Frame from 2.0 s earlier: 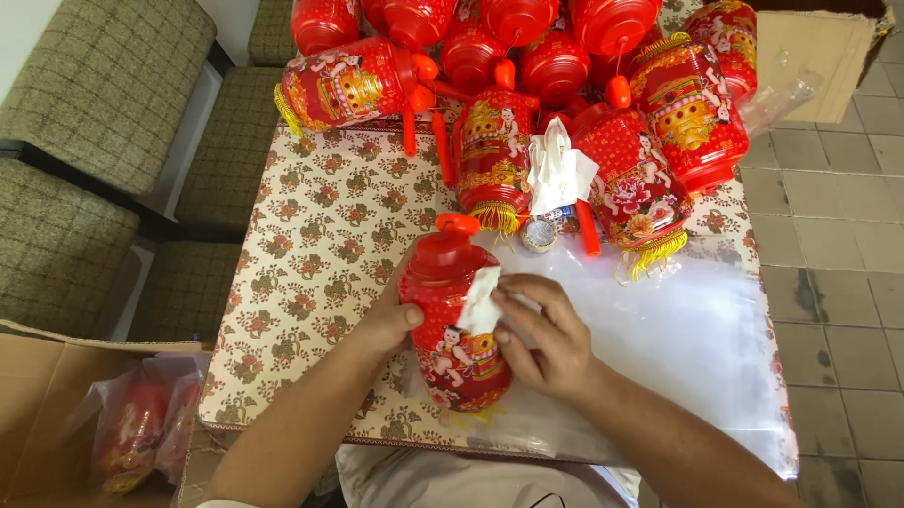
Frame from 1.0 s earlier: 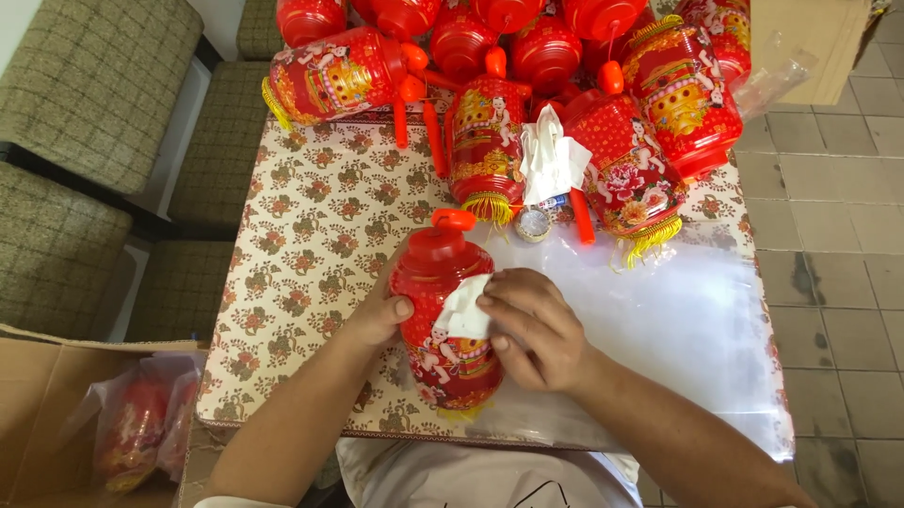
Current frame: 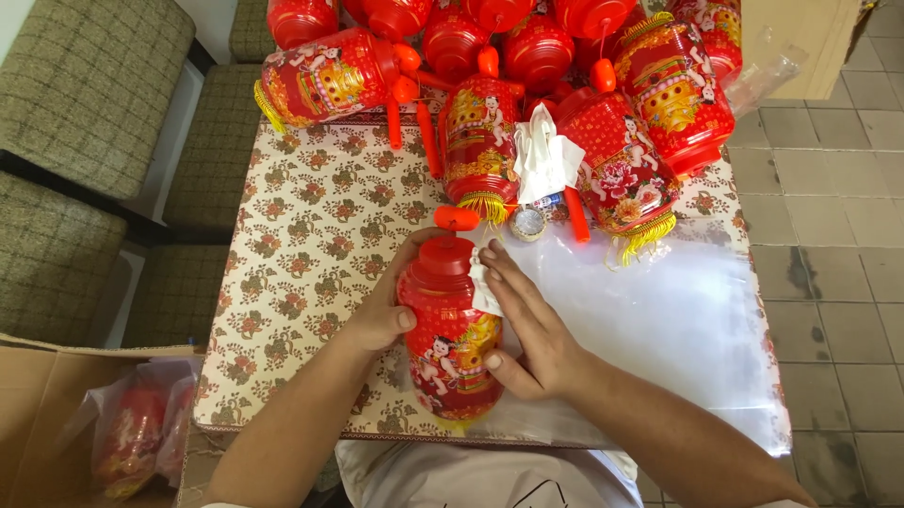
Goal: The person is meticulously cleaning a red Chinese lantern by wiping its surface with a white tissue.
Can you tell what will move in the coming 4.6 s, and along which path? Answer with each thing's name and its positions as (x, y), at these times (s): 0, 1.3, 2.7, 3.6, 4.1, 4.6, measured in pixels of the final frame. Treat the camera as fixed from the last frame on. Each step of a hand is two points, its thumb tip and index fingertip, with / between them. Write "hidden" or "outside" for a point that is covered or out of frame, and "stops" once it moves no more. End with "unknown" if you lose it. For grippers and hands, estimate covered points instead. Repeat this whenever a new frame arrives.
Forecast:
red Chinese lantern with yellow fringe: (451, 325) (439, 318) (435, 310) (435, 315) (438, 315) (437, 322)
white folded tissue: (483, 282) (460, 276) (447, 303) (450, 318) (448, 301) (464, 289)
left hand: (411, 326)/(453, 233) (384, 261)/(436, 234) (391, 246)/(434, 222) (389, 247)/(419, 228) (390, 253)/(425, 229) (397, 252)/(431, 229)
right hand: (491, 352)/(487, 269) (475, 359)/(470, 276) (477, 330)/(454, 319) (473, 348)/(459, 324) (468, 340)/(454, 305) (486, 317)/(470, 285)

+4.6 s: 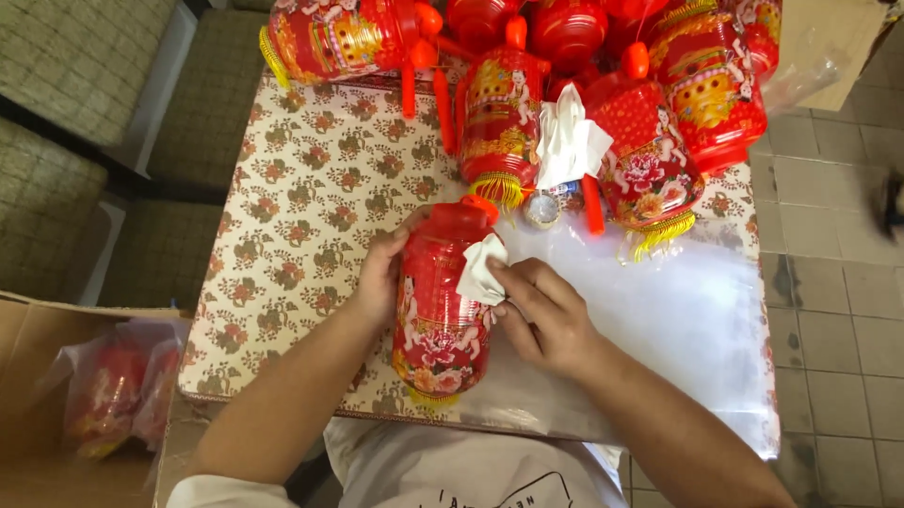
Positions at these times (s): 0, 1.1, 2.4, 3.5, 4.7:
red Chinese lantern with yellow fringe: (445, 302) (446, 292) (437, 282) (454, 291) (448, 305)
white folded tissue: (483, 271) (499, 258) (454, 324) (524, 247) (502, 269)
left hand: (410, 225)/(445, 204) (405, 256)/(462, 185) (382, 199)/(438, 202) (431, 221)/(469, 195) (421, 237)/(484, 195)
right hand: (503, 302)/(491, 267) (517, 284)/(509, 257) (485, 336)/(454, 327) (528, 279)/(526, 242) (515, 295)/(501, 275)

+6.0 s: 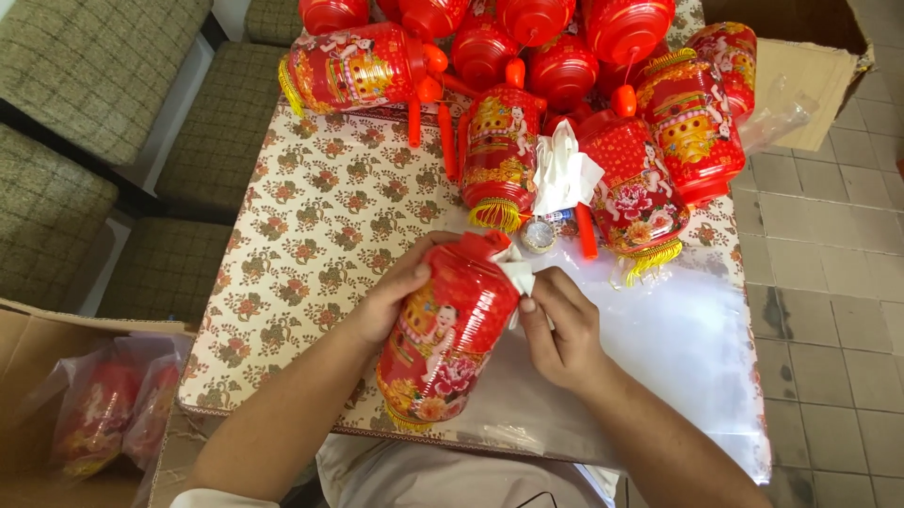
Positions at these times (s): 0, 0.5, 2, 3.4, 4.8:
red Chinese lantern with yellow fringe: (448, 332) (451, 311) (465, 316) (470, 312) (458, 314)
white folded tissue: (517, 274) (493, 297) (517, 273) (514, 277) (526, 266)
left hand: (431, 260)/(475, 239) (425, 234)/(468, 217) (458, 289)/(495, 238) (465, 304)/(479, 226) (443, 281)/(470, 236)
right hand: (536, 299)/(510, 281) (510, 331)/(493, 311) (530, 303)/(513, 281) (538, 305)/(522, 286) (537, 299)/(529, 270)

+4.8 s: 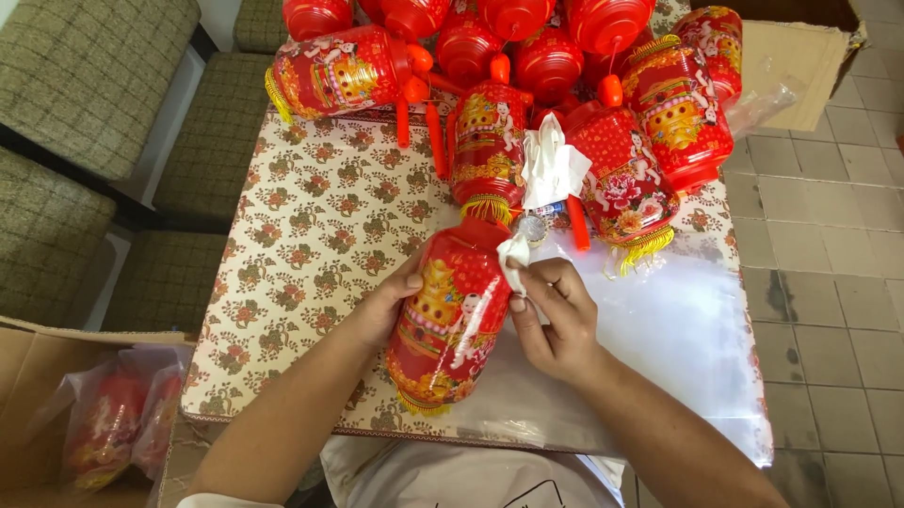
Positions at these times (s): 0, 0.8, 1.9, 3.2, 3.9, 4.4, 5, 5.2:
red Chinese lantern with yellow fringe: (449, 312) (445, 309) (450, 335) (437, 304) (442, 319) (443, 309) (442, 300) (443, 301)
white folded tissue: (513, 261) (507, 253) (489, 274) (462, 312) (485, 277) (489, 274) (487, 269) (480, 264)
left hand: (432, 280)/(459, 234) (427, 276)/(443, 230) (465, 298)/(496, 243) (395, 244)/(438, 239) (408, 247)/(445, 253) (408, 250)/(448, 253) (416, 231)/(478, 235) (407, 231)/(460, 237)
right hand: (525, 293)/(515, 264) (519, 285)/(513, 268) (514, 299)/(500, 283) (478, 343)/(462, 346) (509, 339)/(503, 299) (496, 311)/(491, 288) (493, 317)/(491, 264) (490, 342)/(483, 260)

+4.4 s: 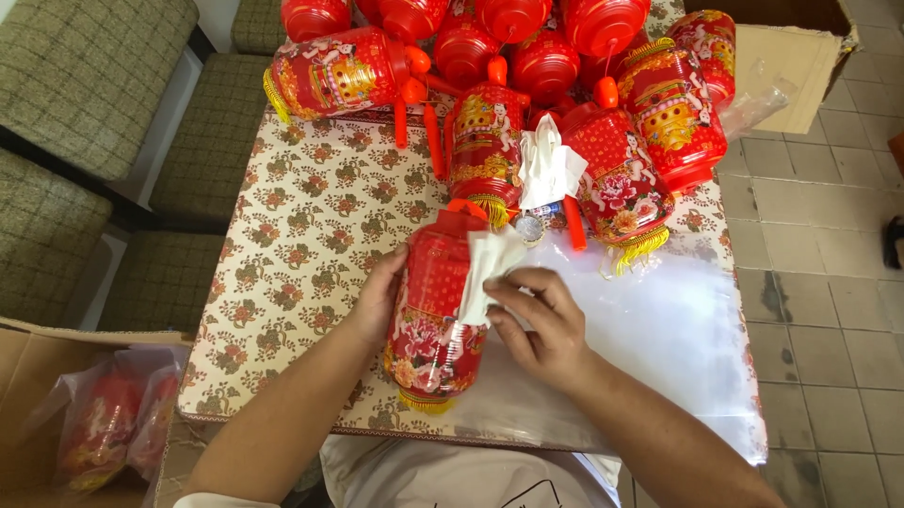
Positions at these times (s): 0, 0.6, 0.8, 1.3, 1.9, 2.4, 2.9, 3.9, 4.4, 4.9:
red Chinese lantern with yellow fringe: (441, 308) (441, 298) (441, 300) (438, 305) (426, 288) (420, 283) (442, 298) (442, 307) (438, 315) (438, 307)
white folded tissue: (487, 272) (485, 267) (478, 262) (476, 262) (445, 309) (445, 291) (477, 269) (471, 268) (474, 273) (495, 264)
left hand: (407, 249)/(446, 252) (415, 229)/(476, 234) (406, 230)/(458, 236) (405, 222)/(458, 228) (384, 250)/(446, 237) (381, 251)/(436, 257) (393, 249)/(454, 254) (417, 258)/(444, 224) (419, 259)/(459, 229) (416, 269)/(451, 234)
right hand: (494, 309)/(489, 286) (491, 315)/(489, 262) (488, 339)/(481, 258) (482, 364)/(466, 274) (437, 407)/(438, 325) (452, 400)/(442, 309) (456, 397)/(479, 281) (453, 374)/(463, 276) (462, 366)/(467, 281) (492, 324)/(498, 254)

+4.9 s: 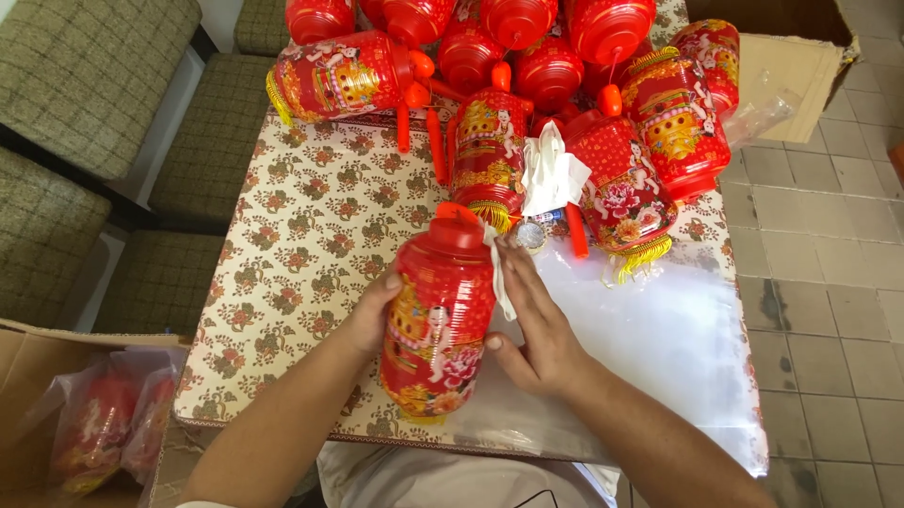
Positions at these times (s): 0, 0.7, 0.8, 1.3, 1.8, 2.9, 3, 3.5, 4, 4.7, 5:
red Chinese lantern with yellow fringe: (439, 315) (452, 322) (458, 321) (456, 290) (453, 294) (444, 290) (442, 279) (448, 287) (446, 283) (456, 286) (459, 310)
white folded tissue: (499, 272) (497, 276) (502, 270) (499, 267) (481, 275) (484, 277) (460, 304) (489, 267) (498, 259) (502, 281) (523, 269)
left hand: (418, 276)/(453, 240) (429, 293)/(465, 240) (446, 303)/(470, 233) (429, 248)/(469, 205) (440, 253)/(465, 218) (414, 240)/(461, 199) (404, 221)/(452, 191) (412, 232)/(463, 196) (399, 228)/(448, 179) (447, 286)/(472, 200) (456, 297)/(493, 224)
right hand: (494, 334)/(502, 263) (494, 349)/(493, 284) (496, 344)/(497, 279) (489, 341)/(496, 285) (489, 312)/(476, 288) (497, 346)/(475, 292) (477, 376)/(447, 335) (467, 390)/(488, 273) (474, 365)/(492, 266) (493, 340)/(506, 258) (532, 312)/(518, 251)

